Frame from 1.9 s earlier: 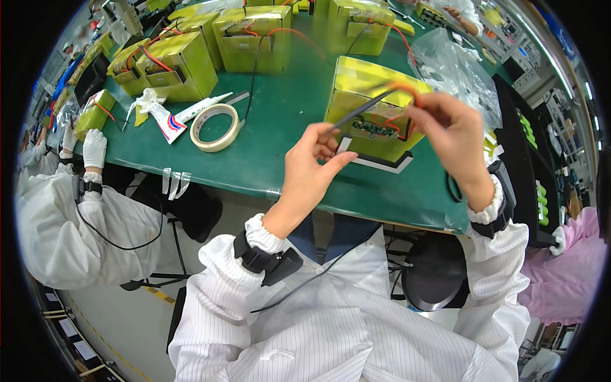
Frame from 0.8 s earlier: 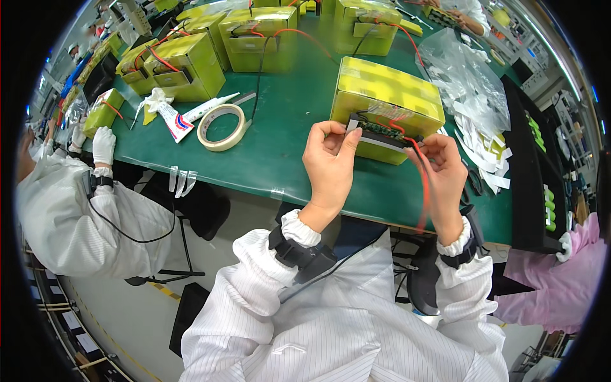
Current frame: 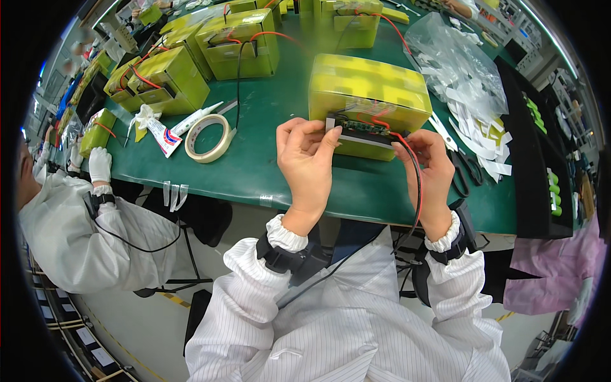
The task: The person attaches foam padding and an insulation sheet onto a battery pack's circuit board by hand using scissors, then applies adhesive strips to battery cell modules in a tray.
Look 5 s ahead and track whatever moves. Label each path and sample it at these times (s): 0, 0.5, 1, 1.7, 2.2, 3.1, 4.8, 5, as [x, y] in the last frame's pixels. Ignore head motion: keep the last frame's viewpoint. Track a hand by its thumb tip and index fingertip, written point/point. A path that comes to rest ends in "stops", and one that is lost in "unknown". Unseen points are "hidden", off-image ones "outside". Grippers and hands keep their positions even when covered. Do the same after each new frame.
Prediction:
right hand: [395, 145]/[410, 136] [397, 145]/[411, 133] [398, 144]/[411, 132] [402, 144]/[412, 133] [408, 148]/[408, 141] [409, 141]/[408, 136] [406, 144]/[409, 143] [403, 144]/[411, 141]

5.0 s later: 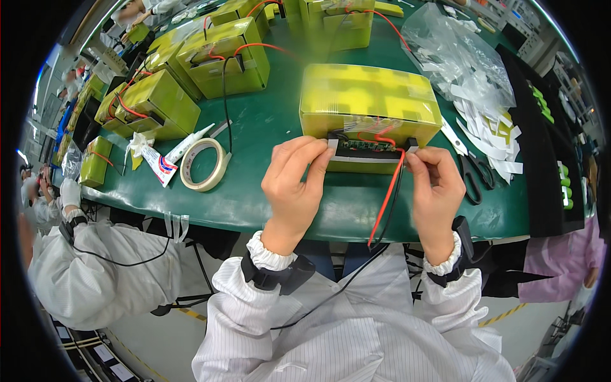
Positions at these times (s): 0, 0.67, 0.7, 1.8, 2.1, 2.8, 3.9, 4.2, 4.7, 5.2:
black-handled scissors: [466, 159] [466, 159] [466, 159] [466, 159] [466, 159] [465, 159] [317, 281] [311, 283] [310, 282] [307, 277]
short dark foam strip: [221, 129] [221, 129] [221, 129] [221, 129] [221, 129] [208, 119] [274, 243] [272, 243] [276, 239] [268, 240]
left hand: [327, 152]/[322, 145] [346, 170]/[301, 80] [345, 169]/[300, 80] [373, 161]/[297, 79] [287, 180]/[262, 141] [209, 118]/[205, 113] [275, 256]/[282, 247] [277, 257]/[281, 249] [274, 253]/[280, 243] [265, 249]/[272, 250]
right hand: [410, 158]/[419, 154] [404, 168]/[432, 88] [404, 168]/[431, 88] [394, 158]/[432, 94] [438, 168]/[462, 107] [484, 189]/[489, 167] [345, 337]/[330, 255] [342, 341]/[324, 256] [336, 339]/[319, 261] [323, 303]/[320, 274]

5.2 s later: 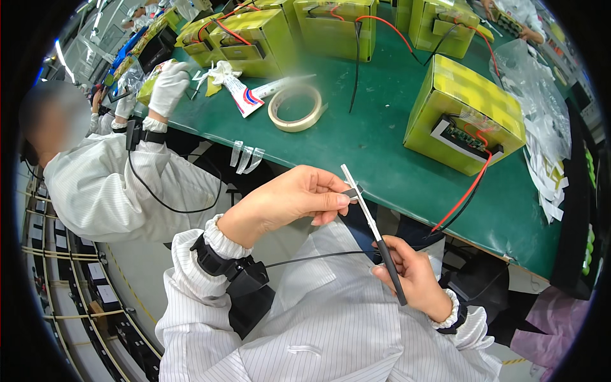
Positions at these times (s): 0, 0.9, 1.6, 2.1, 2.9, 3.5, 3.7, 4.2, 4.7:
black-handled scissors: [379, 239] [420, 254] [538, 204] stops
short dark foam strip: [350, 193] [303, 157] [405, 203] [352, 179] [432, 230] [425, 209] [417, 196] [441, 155] [459, 138]
white backing paper strip: hidden hidden [400, 201] [442, 197] hidden hidden hidden hidden hidden
left hand: [349, 199]/[349, 205] [295, 162]/[323, 184] [398, 212]/[406, 193] [358, 191]/[366, 170] [420, 231]/[435, 218] [412, 217]/[429, 204] [405, 199]/[417, 187] [426, 164]/[432, 150] [435, 143]/[448, 132]
right hand: [373, 274]/[377, 245] [433, 311]/[414, 244] [517, 218]/[524, 205] [473, 208]/[467, 212] [452, 230]/[460, 224] [440, 237]/[449, 232] [495, 238]/[502, 235] [508, 162]/[517, 158] [485, 137]/[512, 111]

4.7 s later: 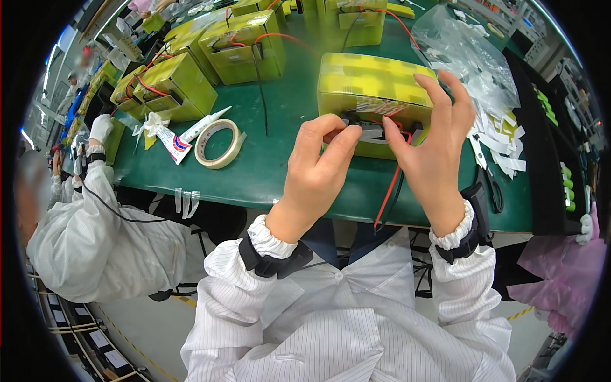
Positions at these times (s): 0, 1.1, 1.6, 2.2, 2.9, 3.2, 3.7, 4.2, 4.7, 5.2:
short dark foam strip: [368, 132] [377, 143] [385, 210] [377, 178] [361, 186] [366, 190] [373, 135] [374, 127] [377, 159] [369, 142]
left hand: [349, 143]/[356, 129] [353, 159]/[365, 145] [354, 214]/[376, 221] [368, 197]/[363, 169] [356, 198]/[350, 177] [355, 196]/[356, 183] [343, 138]/[317, 99] [355, 136]/[321, 93] [355, 173]/[366, 163] [344, 154]/[354, 142]
right hand: [403, 119]/[422, 83] [406, 150]/[405, 137] [393, 220]/[376, 205] [388, 194]/[393, 167] [401, 190]/[410, 178] [385, 198]/[390, 186] [393, 143]/[393, 132] [390, 138]/[391, 127] [390, 175]/[390, 162] [410, 145]/[418, 131]

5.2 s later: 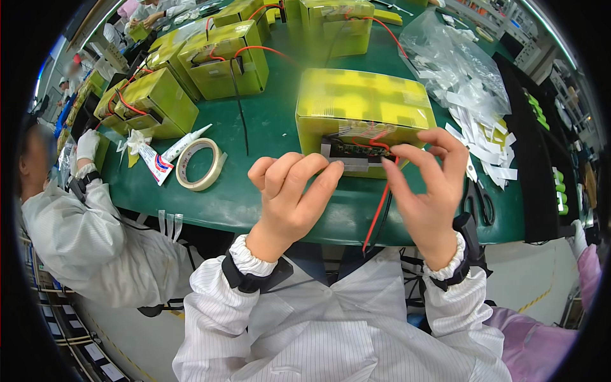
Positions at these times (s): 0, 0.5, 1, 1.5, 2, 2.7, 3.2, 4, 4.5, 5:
short dark foam strip: [351, 164] [351, 157] [347, 156] [354, 152] [365, 152] [352, 148] [357, 147] [360, 144] [358, 147] [364, 134]
left hand: [326, 178]/[335, 166] [327, 174]/[337, 160] [325, 173]/[335, 158] [328, 171]/[339, 157] [336, 167]/[347, 154] [341, 163]/[338, 150] [336, 147]/[310, 112] [355, 152]/[314, 105] [353, 152]/[307, 93] [356, 129]/[316, 86]
right hand: [395, 166]/[404, 153] [380, 151]/[396, 117] [381, 154]/[394, 113] [389, 154]/[415, 112] [391, 156]/[417, 117] [375, 159]/[368, 150] [382, 159]/[376, 152] [399, 171]/[446, 122] [394, 162]/[427, 126] [384, 143]/[421, 103]

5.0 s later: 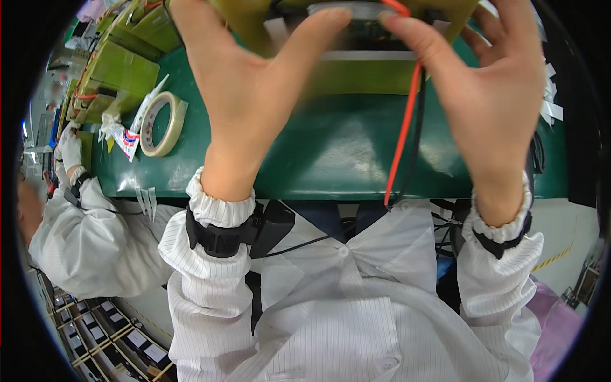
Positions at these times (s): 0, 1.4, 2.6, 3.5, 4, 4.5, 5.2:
yellow battery pack with red and black leads: [348, 19] outside outside outside outside stops
short dark foam strip: [351, 11] [340, 24] [345, 27] [343, 27] [343, 27] [343, 27] hidden
left hand: [336, 9]/outside [347, 44]/outside [339, 51]/outside [292, 34]/outside [384, 202]/[397, 184] [376, 89]/[349, 43] unknown
right hand: [394, 24]/outside [409, 24]/outside [399, 35]/outside [435, 21]/outside [437, 135]/[422, 112] [416, 26]/[433, 17] [430, 24]/outside

